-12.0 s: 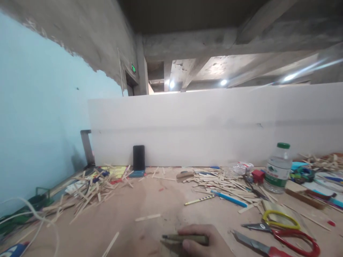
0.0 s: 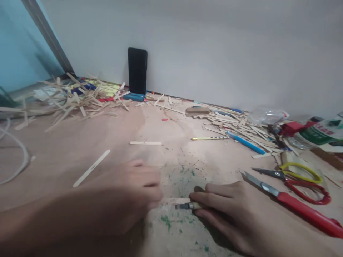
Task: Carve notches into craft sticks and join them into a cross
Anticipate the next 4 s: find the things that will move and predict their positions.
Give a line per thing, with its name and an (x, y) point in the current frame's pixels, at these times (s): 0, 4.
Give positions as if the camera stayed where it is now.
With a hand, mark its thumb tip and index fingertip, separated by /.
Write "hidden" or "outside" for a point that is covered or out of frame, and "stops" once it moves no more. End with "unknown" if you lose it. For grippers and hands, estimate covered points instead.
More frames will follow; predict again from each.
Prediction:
craft knife with olive-green handle: (193, 206) (188, 214)
wooden craft stick: (167, 201) (179, 211)
left hand: (151, 196)/(146, 211) (182, 233)/(183, 188)
right hand: (196, 204)/(191, 212) (201, 238)/(187, 214)

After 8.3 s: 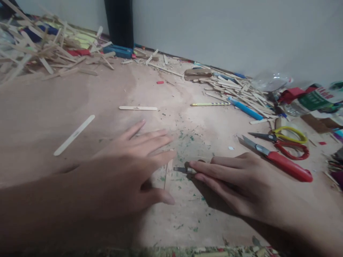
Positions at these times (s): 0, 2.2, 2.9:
craft knife with olive-green handle: (190, 171) (190, 185) hidden
wooden craft stick: (168, 175) (174, 185) (173, 186)
left hand: (175, 194)/(173, 157) (138, 202)/(148, 206) (130, 197)/(148, 205)
right hand: (197, 173)/(185, 175) (207, 192)/(196, 199) unknown

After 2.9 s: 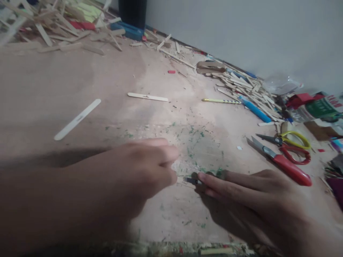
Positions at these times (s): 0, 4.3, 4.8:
left hand: (135, 190)/(155, 199) (159, 166)/(148, 179) unknown

